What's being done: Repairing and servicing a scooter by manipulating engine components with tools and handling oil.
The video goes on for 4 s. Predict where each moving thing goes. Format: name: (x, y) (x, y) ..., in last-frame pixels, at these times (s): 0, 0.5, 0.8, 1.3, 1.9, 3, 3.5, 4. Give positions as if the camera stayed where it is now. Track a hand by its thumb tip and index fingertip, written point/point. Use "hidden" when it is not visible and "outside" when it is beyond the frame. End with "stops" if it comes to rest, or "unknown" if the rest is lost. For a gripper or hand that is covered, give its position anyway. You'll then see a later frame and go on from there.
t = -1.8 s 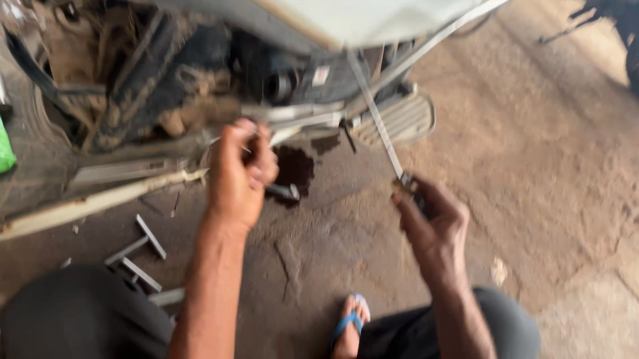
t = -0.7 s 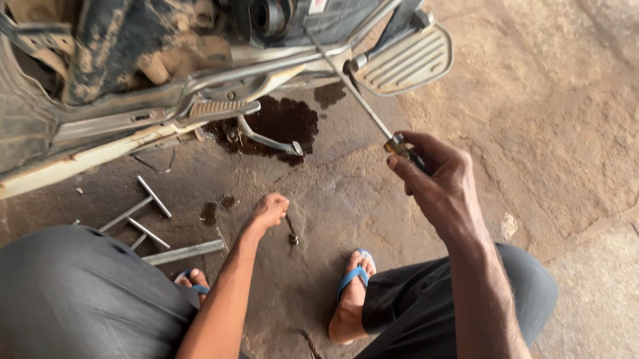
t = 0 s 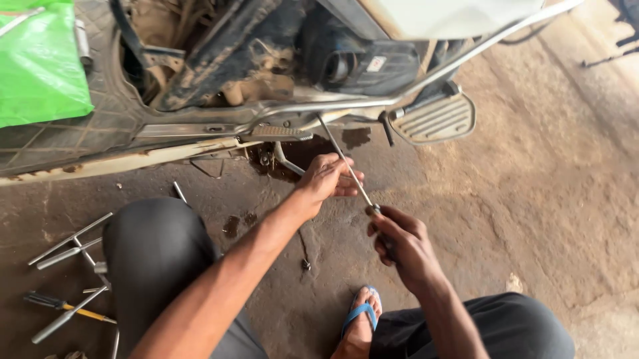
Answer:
long screwdriver with yellow and black handle: (359, 186) (329, 168) (328, 165) (329, 167) (327, 170) (326, 165) (329, 170) (333, 169)
left hand: (350, 161)/(353, 172) (328, 157)/(335, 166) (327, 158)/(334, 167) (329, 158)/(334, 165) (328, 159)/(334, 162) (331, 161)/(334, 163) (335, 159)/(338, 160) (337, 159)/(343, 161)
right hand: (380, 216)/(367, 211) (340, 194)/(330, 192) (338, 195)/(328, 192) (347, 193)/(329, 197) (343, 193)/(328, 198) (329, 191)/(329, 203) (338, 196)/(332, 193) (335, 204)/(342, 195)

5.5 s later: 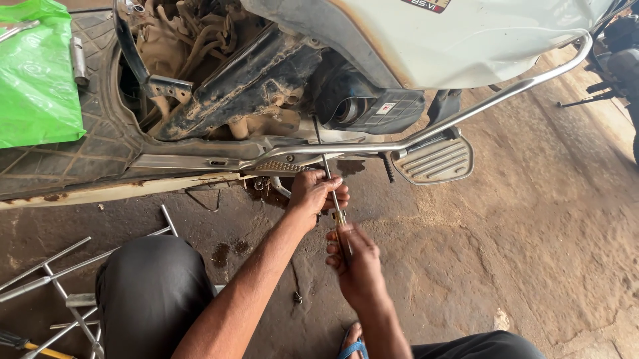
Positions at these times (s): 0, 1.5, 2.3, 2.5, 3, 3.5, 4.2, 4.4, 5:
long screwdriver with yellow and black handle: (332, 191) (334, 195) (329, 196) (332, 194) (330, 191) (328, 194) (324, 194) (324, 196) (337, 214)
left hand: (339, 178)/(340, 178) (336, 177)/(343, 178) (332, 175)/(337, 179) (333, 176)/(335, 185) (298, 121)/(300, 119) (303, 116)/(303, 116) (298, 112)/(297, 107) (300, 113)/(299, 110) (300, 114)/(302, 119)
right hand: (343, 229)/(339, 218) (352, 232)/(340, 224) (353, 229)/(327, 225) (334, 235)/(345, 222) (334, 232)/(343, 218) (331, 235)/(340, 220) (322, 237)/(339, 221) (323, 241)/(338, 227) (352, 257)/(347, 245)

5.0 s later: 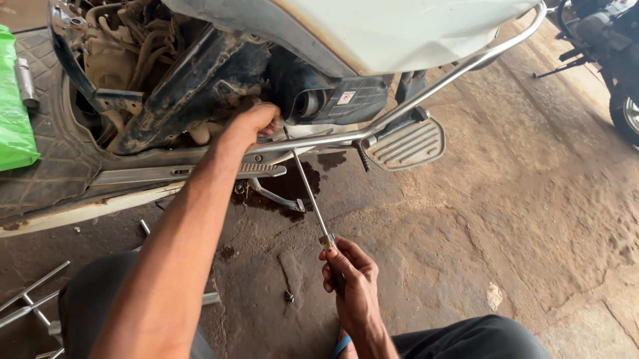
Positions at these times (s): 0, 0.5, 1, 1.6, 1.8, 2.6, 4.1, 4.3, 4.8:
long screwdriver with yellow and black handle: (316, 209) (357, 227) (359, 222) (359, 179) (361, 172) (363, 168) stops
left hand: (276, 115)/(278, 120) (285, 227)/(278, 236) (303, 254)/(295, 249) (349, 165)/(354, 165) (349, 158)/(353, 158) (354, 154)/(358, 153) stops
right hand: (333, 251)/(329, 239) (369, 261)/(365, 252) (374, 254)/(367, 246) (376, 200)/(365, 200) (379, 191)/(368, 191) (376, 187)/(366, 185) (378, 191)/(377, 182) stops

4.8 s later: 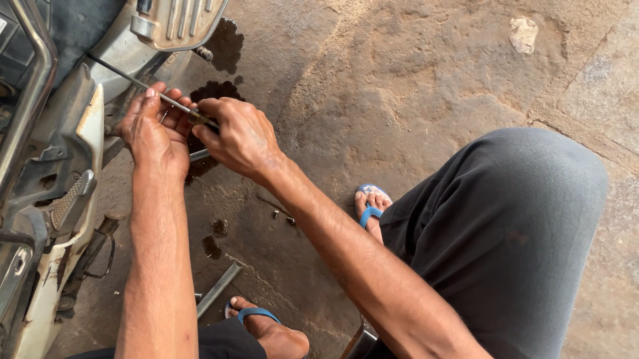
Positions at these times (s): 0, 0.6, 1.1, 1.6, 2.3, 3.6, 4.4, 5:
long screwdriver with yellow and black handle: (171, 102) (199, 124) (203, 125) (198, 128) (199, 133) (198, 131) (200, 136) (197, 130)
left hand: (148, 92)/(159, 86) (126, 91)/(128, 77) (154, 90)/(161, 85) (143, 88)/(150, 85) (142, 90)/(146, 85) (137, 88)/(144, 83) (135, 87)/(142, 82) (137, 92)/(144, 87)
right hand: (194, 130)/(197, 108) (224, 138)/(232, 151) (229, 141)/(235, 140) (226, 145)/(230, 149) (224, 149)/(229, 148) (220, 150)/(230, 149) (219, 155)/(229, 150) (211, 147)/(222, 144)

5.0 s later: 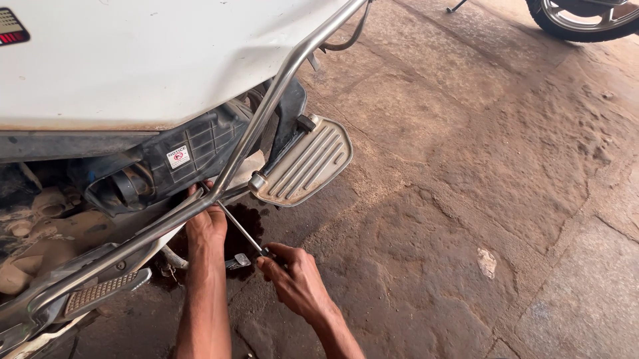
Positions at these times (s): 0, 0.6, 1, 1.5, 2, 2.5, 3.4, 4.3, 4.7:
long screwdriver with yellow and black handle: (250, 238) (259, 232) (261, 238) (257, 237) (257, 237) (255, 240) (261, 239) (258, 243) (263, 241)
left hand: (190, 182)/(197, 179) (256, 216)/(262, 217) (256, 223)/(262, 222) (256, 224)/(262, 223) (258, 226)/(264, 222) (256, 227)/(262, 223) (257, 227)/(265, 220) stops
right hand: (261, 258)/(261, 255) (265, 253)/(278, 239) (271, 272)/(274, 258) (270, 275)/(277, 256) (276, 274)/(283, 254) (272, 277)/(282, 250) (276, 275)/(282, 255) (283, 269)/(272, 267) (281, 272)/(284, 260)

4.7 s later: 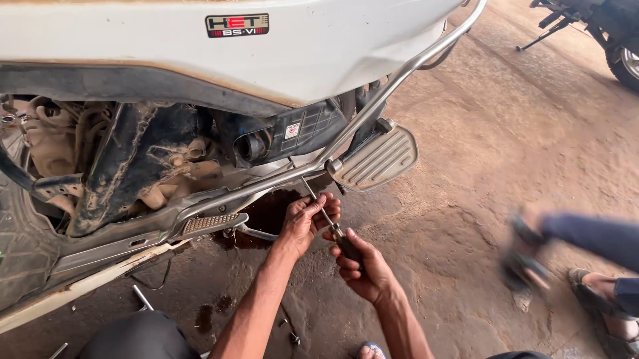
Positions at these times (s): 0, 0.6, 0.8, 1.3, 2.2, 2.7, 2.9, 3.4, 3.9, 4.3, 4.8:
left hand: (322, 198)/(330, 198) (322, 198)/(329, 195) (323, 196)/(328, 196) (321, 199)/(324, 197) (323, 200)/(325, 198) (321, 198)/(322, 196) (317, 199)/(322, 194) (318, 199)/(321, 195) (290, 177)/(297, 174) (277, 162)/(281, 153) (276, 163)/(283, 163)
right hand: (336, 242)/(336, 235) (334, 243)/(335, 231) (337, 241)/(344, 223) (330, 245)/(340, 226) (336, 245)/(343, 230) (343, 247)/(344, 235) (353, 247)/(342, 246) (346, 252)/(341, 243) (338, 254)/(341, 239) (333, 251)/(336, 244) (340, 254)/(351, 237)

